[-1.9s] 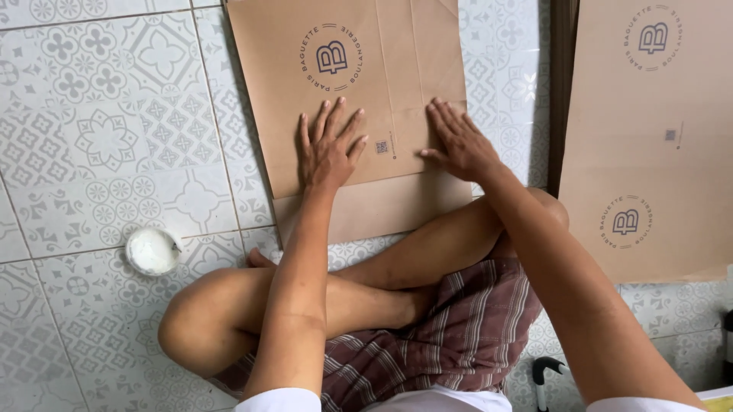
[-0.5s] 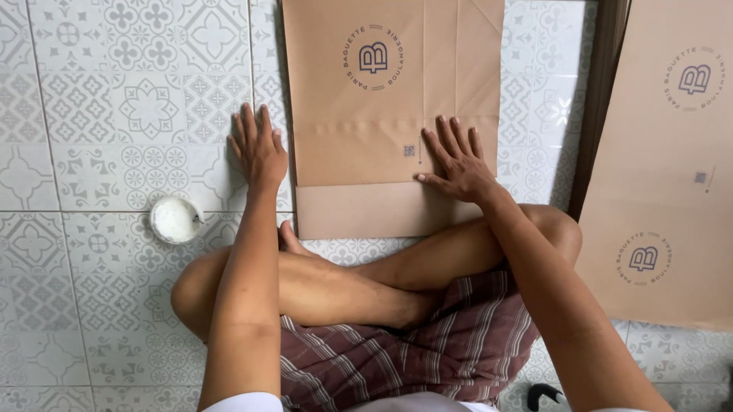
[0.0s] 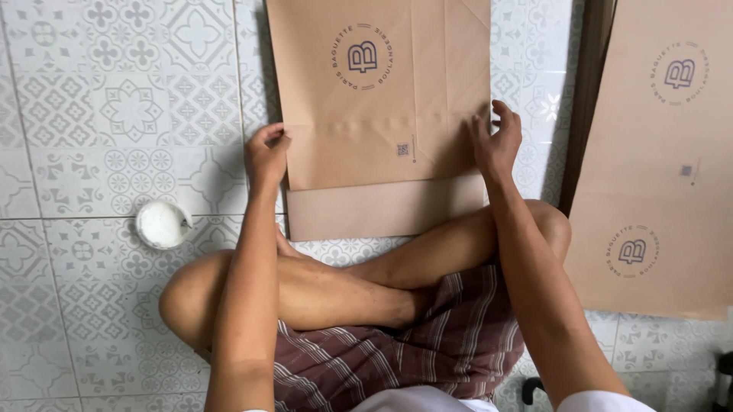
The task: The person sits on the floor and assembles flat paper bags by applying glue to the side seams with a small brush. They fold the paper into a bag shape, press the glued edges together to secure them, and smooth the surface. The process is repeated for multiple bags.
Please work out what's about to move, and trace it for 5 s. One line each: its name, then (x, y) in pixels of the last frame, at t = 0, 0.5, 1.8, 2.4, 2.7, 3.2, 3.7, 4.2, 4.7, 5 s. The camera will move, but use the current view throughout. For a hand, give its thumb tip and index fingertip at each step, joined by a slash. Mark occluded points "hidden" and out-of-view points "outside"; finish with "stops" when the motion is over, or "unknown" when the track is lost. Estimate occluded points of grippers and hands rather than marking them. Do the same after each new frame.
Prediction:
folded brown paper bag with logo: (384, 86) (384, 86) (379, 39) (369, 43) (374, 84) (383, 111) stops
left hand: (292, 134)/(286, 125) (287, 130)/(280, 130) (303, 123)/(272, 100) (355, 172)/(337, 146) (342, 205)/(336, 181) (358, 204)/(357, 185) (361, 211)/(358, 185) (364, 217)/(363, 168) (365, 216)/(363, 168) (353, 200)/(359, 172)
right hand: (477, 118)/(491, 104) (490, 118)/(493, 114) (409, 193)/(408, 194) (417, 152)/(418, 114) (406, 190)/(407, 173) (360, 179)/(361, 146) (347, 124)/(354, 95) (337, 54)/(348, 22) (337, 85)/(337, 46) (344, 114)/(345, 77)

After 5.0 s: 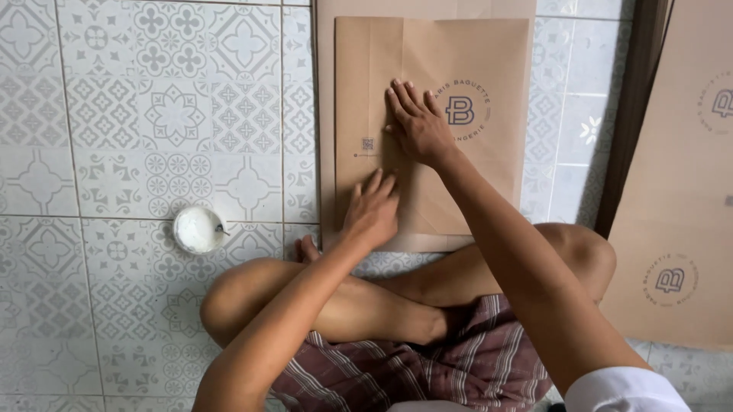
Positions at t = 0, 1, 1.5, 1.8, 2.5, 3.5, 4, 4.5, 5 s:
folded brown paper bag with logo: (429, 126) (428, 133) (438, 141) (382, 150) outside outside outside (231, 400) (221, 373)
left hand: (391, 213)/(398, 184) (381, 231)/(373, 213) (372, 230)/(327, 191) (286, 256)/(238, 222) outside outside outside outside outside
right hand: (386, 126)/(388, 90) (413, 129)/(402, 96) (513, 162)/(536, 146) (490, 165)/(488, 157) (246, 283)/(225, 255) (246, 342)/(238, 323) (227, 348)/(220, 336) (225, 356)/(219, 344) (231, 331)/(226, 327)

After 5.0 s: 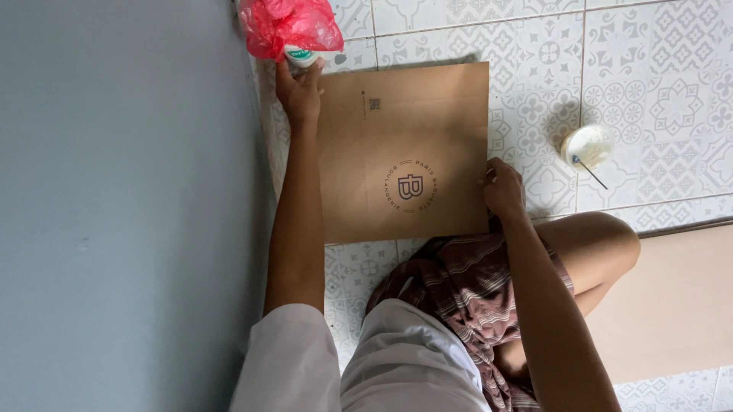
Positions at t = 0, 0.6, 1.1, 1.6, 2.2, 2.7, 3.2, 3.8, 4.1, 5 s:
folded brown paper bag with logo: (392, 154) (378, 155) (386, 155) (497, 202) stops
creased brown paper bag sheet: (667, 307) (667, 307) (667, 307) (667, 307) (667, 307) (677, 295) (688, 298) (689, 300) (688, 301) (658, 354)
left hand: (321, 60)/(293, 48) (370, 163)/(352, 136) (379, 163)/(370, 141) (669, 346)/(677, 343) (635, 260)/(639, 236) (620, 254)/(618, 234) (632, 259)/(644, 246) (632, 257)/(638, 244) (628, 260)/(645, 246) (653, 324)/(660, 309)
right hand: (488, 183)/(485, 175) (471, 186)/(487, 150) (480, 184)/(495, 165) (655, 341)/(649, 326) (640, 382)/(635, 390) (639, 387)/(633, 392) (643, 400)/(655, 390) (644, 402)/(653, 393) (644, 398)/(663, 397) outside

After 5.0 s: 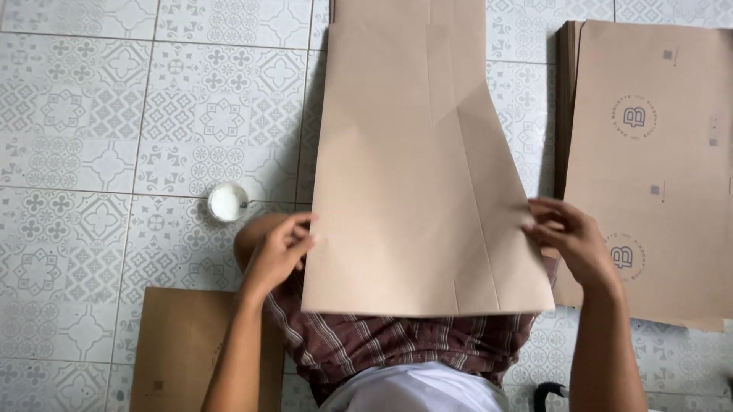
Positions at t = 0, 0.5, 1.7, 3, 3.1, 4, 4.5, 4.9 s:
creased brown paper bag sheet: (412, 172) (416, 198) (414, 183) (416, 186) (416, 176) (430, 213) (430, 223) (427, 223)
left hand: (315, 237)/(316, 216) (335, 178)/(333, 166) (338, 130)/(327, 116) (333, 129)/(321, 144) (328, 129)/(321, 137) (317, 132)/(323, 119) (317, 147)/(311, 120) (309, 150)/(309, 141)
right hand: (527, 228)/(528, 202) (521, 168)/(524, 165) (484, 134)/(492, 124) (491, 135)/(495, 132) (491, 134)/(496, 128) (532, 134)/(529, 115) (543, 151)/(552, 138) (548, 163)/(555, 135)

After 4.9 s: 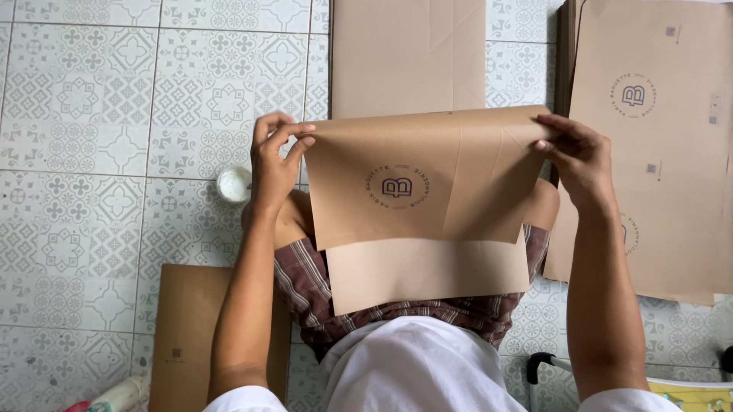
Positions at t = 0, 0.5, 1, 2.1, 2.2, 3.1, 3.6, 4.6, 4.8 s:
creased brown paper bag sheet: (424, 206) (431, 212) (437, 201) (425, 193) (425, 194) (428, 200) (423, 203) (423, 190) (421, 188)
left hand: (311, 136)/(310, 127) (321, 154)/(314, 132) (348, 153)/(340, 135) (365, 127)/(366, 120) (367, 125)/(371, 116) (310, 135)/(309, 129) (381, 129)/(383, 126) (348, 122)/(342, 112) (319, 121)/(311, 117)
right hand: (535, 147)/(542, 119) (527, 154)/(545, 130) (543, 134)/(560, 107) (428, 140)/(431, 119) (425, 136)/(425, 120) (414, 122)/(411, 120) (401, 126)/(400, 124) (525, 100)/(515, 101) (530, 102)/(522, 106)

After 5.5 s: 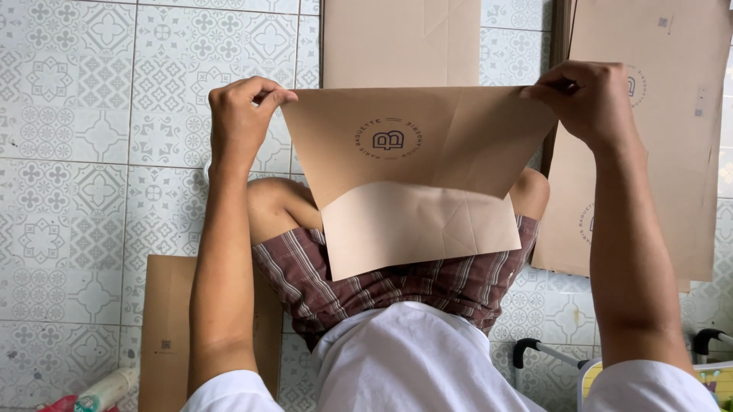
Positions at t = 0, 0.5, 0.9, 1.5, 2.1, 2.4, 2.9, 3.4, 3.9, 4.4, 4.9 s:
creased brown paper bag sheet: (412, 179) (414, 171) (414, 162) (414, 150) (405, 161) (407, 144) (414, 96) (398, 81) (398, 85) (396, 88) (400, 93)
left hand: (293, 92)/(284, 99) (281, 82)/(282, 84) (294, 57)/(295, 57) (303, 58)/(298, 33) (332, 185)/(329, 170) (333, 168)/(339, 156) (320, 156)/(338, 142) (315, 117)/(311, 130) (324, 123)/(302, 96) (336, 132)/(322, 92) (356, 142)/(367, 116)
right hand: (531, 88)/(537, 88) (552, 87)/(556, 84) (570, 75)/(554, 71) (544, 63)/(543, 46) (439, 255)/(433, 211) (439, 232)/(424, 214) (445, 139)/(438, 136) (474, 122)/(478, 119) (484, 110)/(504, 98) (429, 145)/(426, 109) (429, 147)/(414, 117)

